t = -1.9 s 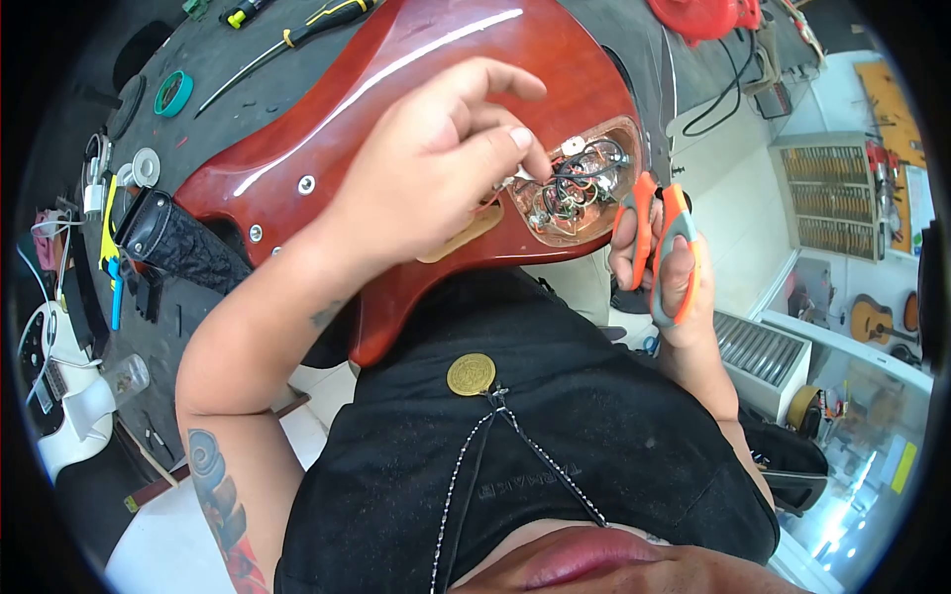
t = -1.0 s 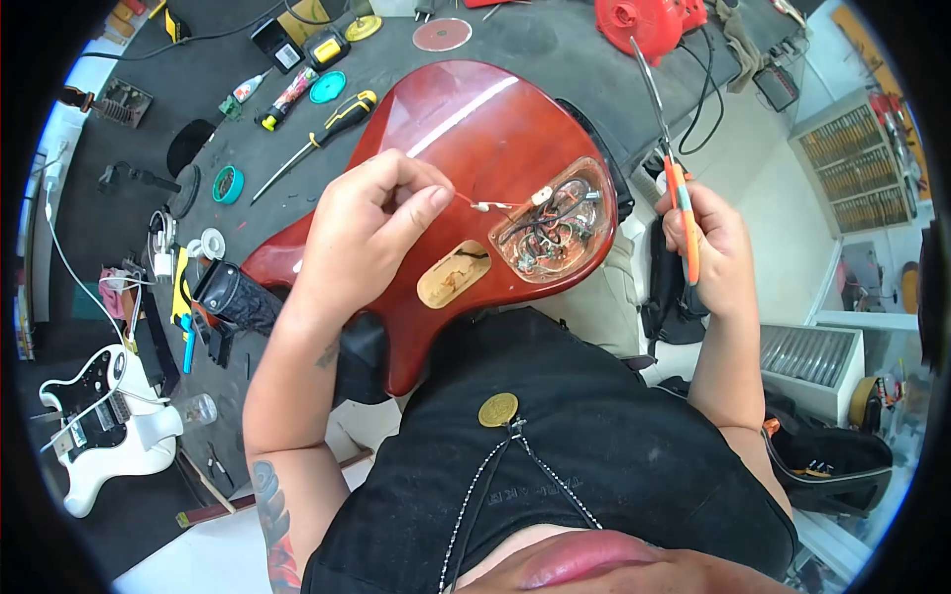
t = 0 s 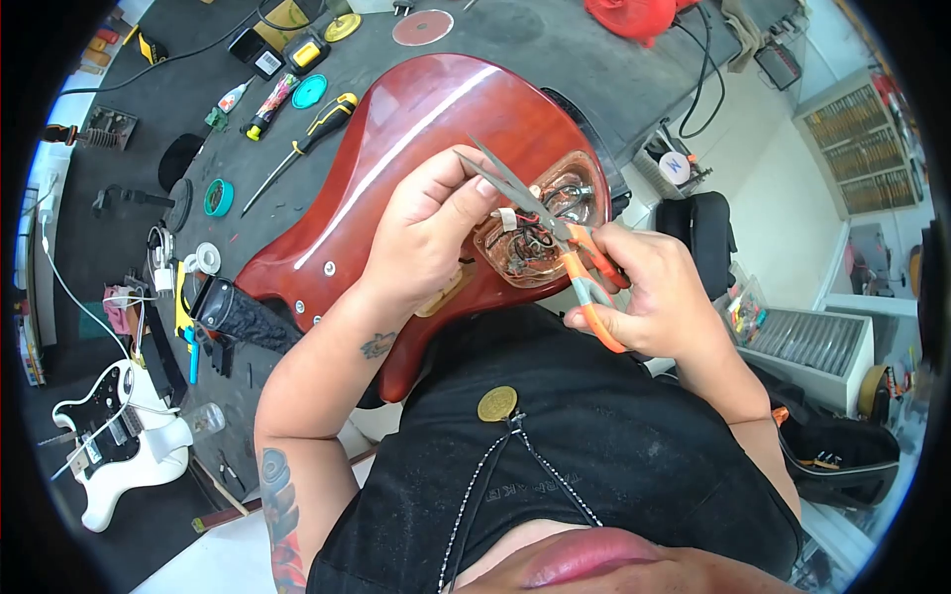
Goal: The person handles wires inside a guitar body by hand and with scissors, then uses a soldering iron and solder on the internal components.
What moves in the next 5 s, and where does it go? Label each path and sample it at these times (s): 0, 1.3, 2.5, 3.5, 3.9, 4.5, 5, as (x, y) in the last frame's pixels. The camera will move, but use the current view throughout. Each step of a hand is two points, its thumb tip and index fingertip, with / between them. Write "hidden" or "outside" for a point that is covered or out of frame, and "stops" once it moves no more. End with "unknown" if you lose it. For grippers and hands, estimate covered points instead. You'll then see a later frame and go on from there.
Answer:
orange and grey scissors: (562, 233) (555, 235) (606, 203) (553, 229) (553, 228) (600, 193) (550, 213)
thin guitar wire with white tag: (505, 217) (485, 231) (489, 221) (505, 197) stops
right hand: (567, 324)/(598, 267) (559, 326)/(600, 279) (615, 288)/(632, 240) (574, 309)/(587, 288) (569, 312)/(588, 287) (617, 253)/(617, 242) (583, 289)/(591, 265)

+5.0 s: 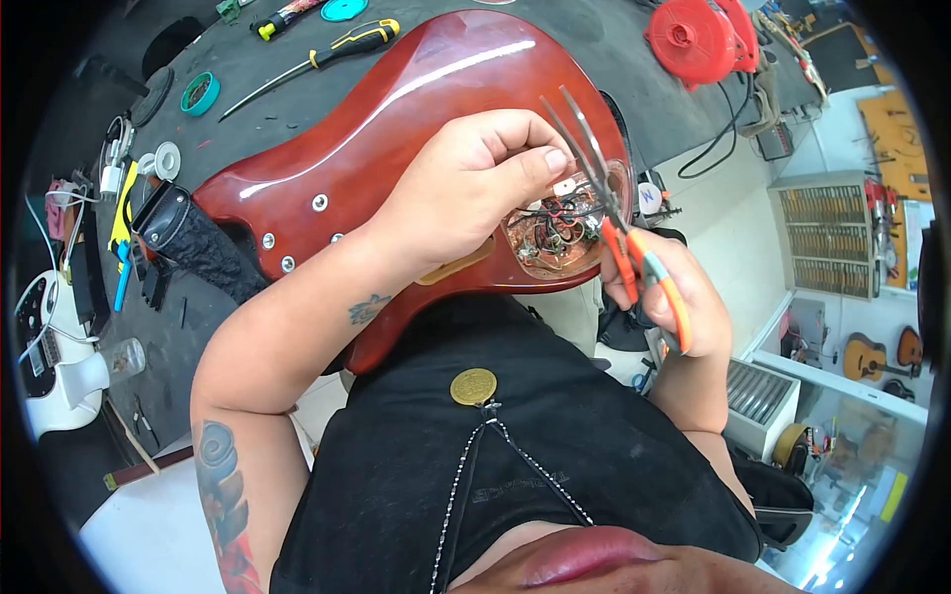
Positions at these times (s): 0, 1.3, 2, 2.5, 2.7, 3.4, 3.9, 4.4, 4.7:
orange and grey scissors: (615, 215) (668, 186) (631, 77) stops
thin guitar wire with white tag: (565, 178) (559, 179) (560, 168) (563, 180) (560, 179) (565, 179) (557, 197) (579, 188) (572, 190)
left hand: (570, 157)/(574, 172) (563, 156)/(567, 175) (561, 157)/(565, 173) (549, 176)/(546, 174) (547, 180)/(538, 174) (547, 172)/(541, 168) (546, 163)/(538, 164) (562, 198)/(564, 135) (557, 194)/(552, 129)
right hand: (628, 297)/(617, 274) (665, 229)/(651, 240) (578, 172)/(586, 155) (573, 170)/(578, 178) (601, 158)/(602, 175) (590, 166)/(585, 176) (584, 229)/(593, 216) (582, 209)/(598, 201) (674, 123)/(663, 135)

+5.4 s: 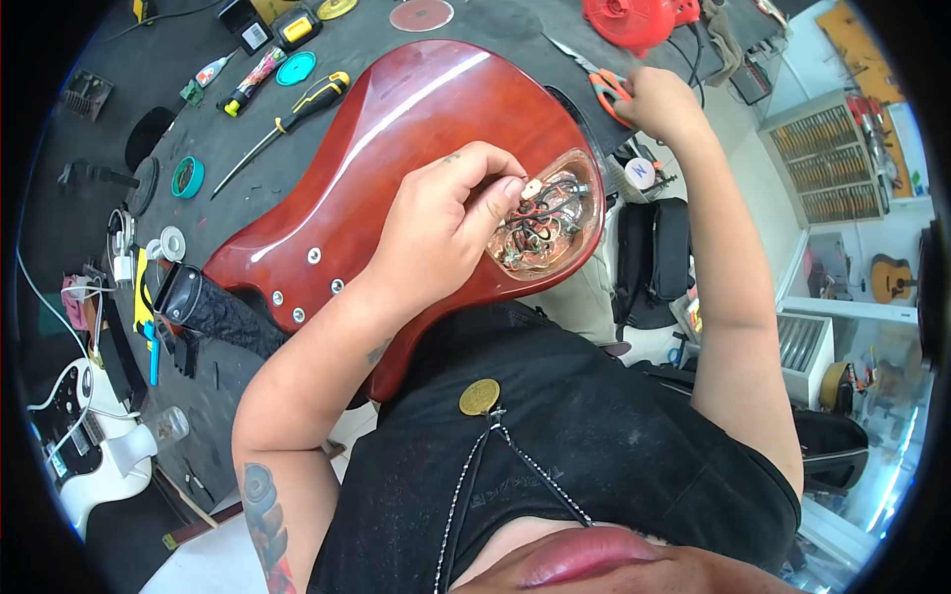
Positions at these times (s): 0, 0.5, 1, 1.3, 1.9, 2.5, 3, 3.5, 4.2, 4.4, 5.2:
orange and grey scissors: (593, 71) (567, 188) (544, 204) (545, 206) (549, 203) (551, 204) (676, 144) (557, 209) (561, 210) (599, 190) (571, 208)
thin guitar wire with white tag: (522, 187) (500, 211) (507, 217) (507, 219) (503, 213) (495, 211) (489, 209) (499, 206) stops
left hand: (513, 185)/(513, 181) (500, 169)/(511, 173) (500, 171)/(511, 187) (498, 173)/(513, 189) (499, 172)/(515, 182) (496, 169)/(516, 176) stops
right hand: (620, 102)/(638, 95) (572, 315)/(595, 186) (555, 319)/(584, 212) (556, 319)/(588, 213) (562, 300)/(591, 221) (564, 301)/(593, 226) (651, 252)/(650, 177) (573, 309)/(601, 229) (576, 303)/(597, 220) (588, 295)/(606, 218) (586, 293)/(620, 236)

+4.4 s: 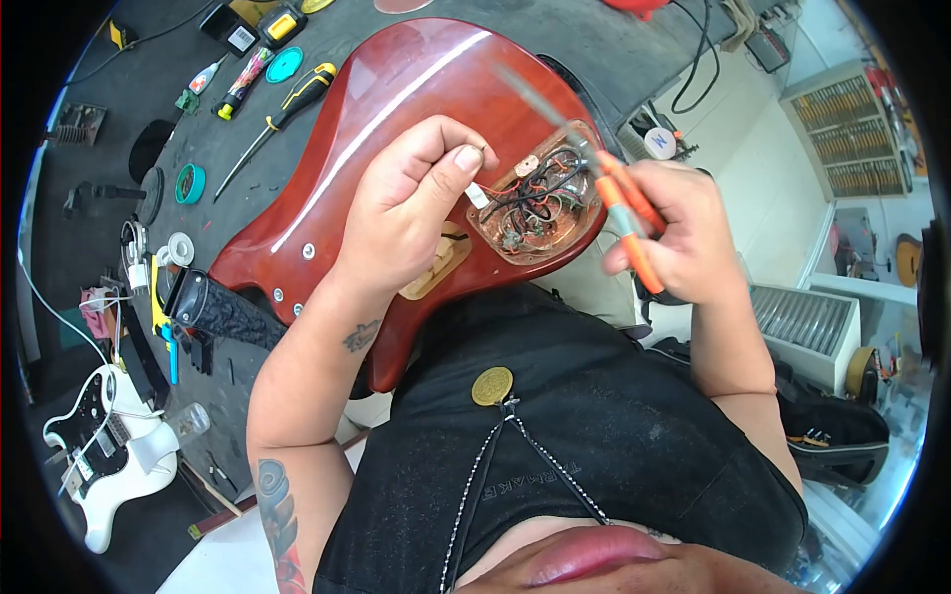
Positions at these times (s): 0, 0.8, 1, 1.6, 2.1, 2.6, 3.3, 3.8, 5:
orange and grey scissors: (597, 163) (568, 185) (568, 187) (565, 192) (564, 192) (634, 166) (567, 192) (563, 197) (555, 187)
left hand: (468, 152)/(491, 156) (467, 152)/(492, 153) (471, 152)/(492, 157) (472, 150)/(496, 156) (464, 147)/(486, 152) (469, 151)/(486, 157) (473, 146)/(474, 158) (459, 146)/(470, 156) (454, 136)/(463, 142)
right hand: (590, 281)/(608, 195) (589, 277)/(625, 214) (588, 279)/(622, 216) (584, 286)/(614, 217) (579, 296)/(605, 222) (631, 264)/(649, 200) (584, 284)/(628, 227) (574, 288)/(613, 236) (563, 272)/(591, 230)

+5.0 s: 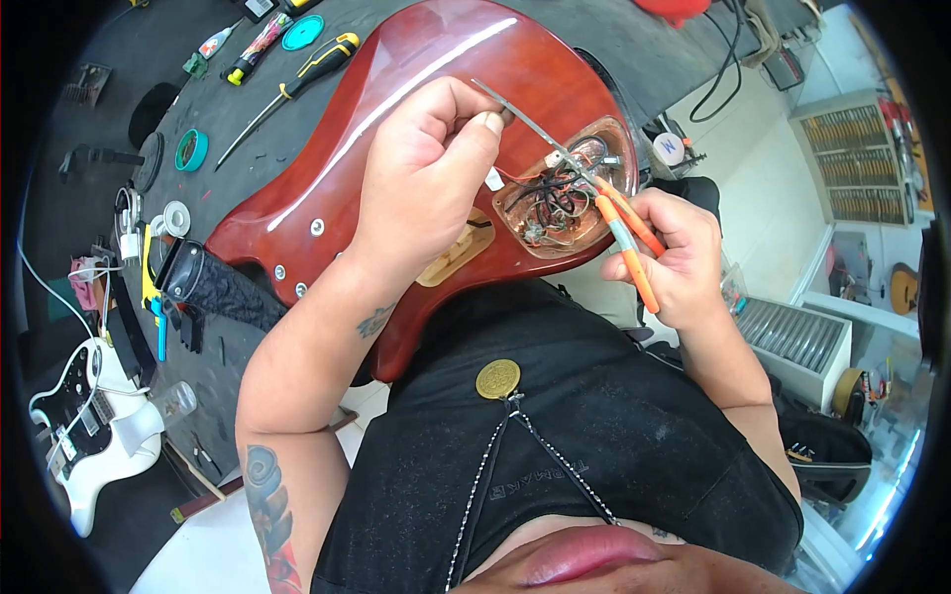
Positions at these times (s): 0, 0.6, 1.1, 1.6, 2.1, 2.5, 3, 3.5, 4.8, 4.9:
orange and grey scissors: (591, 183) (663, 54) (604, 18) stops
thin guitar wire with white tag: (493, 177) (501, 182) (520, 154) (532, 146) (531, 143) (533, 141) (534, 142) (523, 138) (543, 150) (543, 151)
left hand: (494, 118)/(502, 125) (497, 126)/(508, 130) (511, 131)/(522, 137) (522, 139)/(549, 135) (519, 148)/(529, 146) (520, 135)/(522, 145) (522, 142)/(519, 144) (504, 134)/(508, 133) (523, 156)/(520, 147) (517, 152)/(517, 142)
right hand: (588, 269)/(617, 229) (675, 90)/(703, 84) (629, 26)/(625, 9) (548, 147)/(497, 108) (552, 152)/(520, 128) (651, 73)/(639, 28) (539, 148)/(546, 83) (638, 99)/(633, 67) (548, 154)/(557, 126) (558, 148)/(564, 125)

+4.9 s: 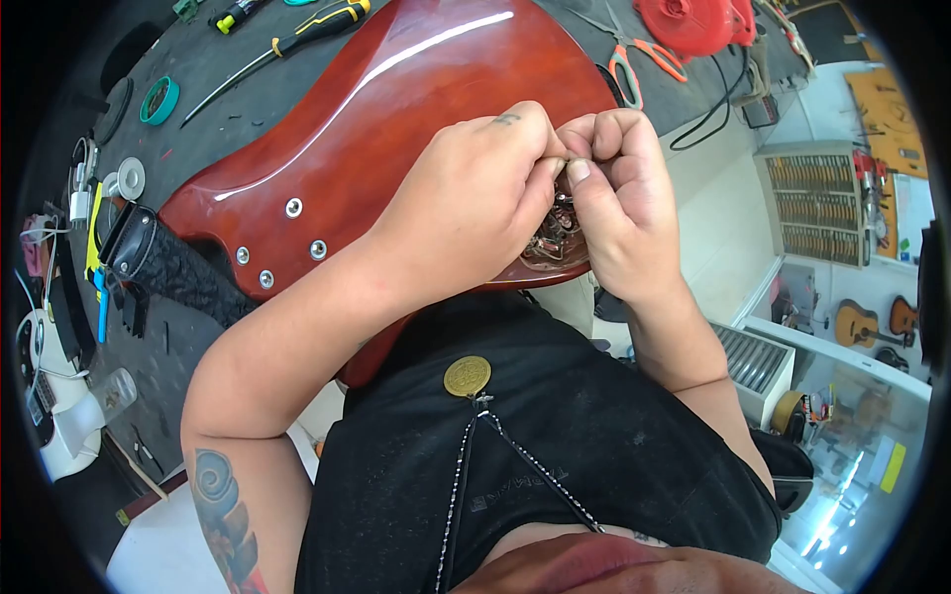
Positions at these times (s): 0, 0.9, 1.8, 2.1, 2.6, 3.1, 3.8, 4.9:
left hand: (538, 160)/(540, 150) (554, 167)/(547, 162) (551, 154)/(539, 154) (556, 161)/(536, 161) (544, 139)/(537, 136) (546, 153)/(534, 147) stops
right hand: (579, 164)/(592, 142) (667, 70)/(670, 64) (580, 155)/(585, 146) (583, 157)/(582, 145) (756, 93)/(754, 80) (576, 161)/(583, 140) (574, 148)/(580, 134) (732, 141)/(704, 130)

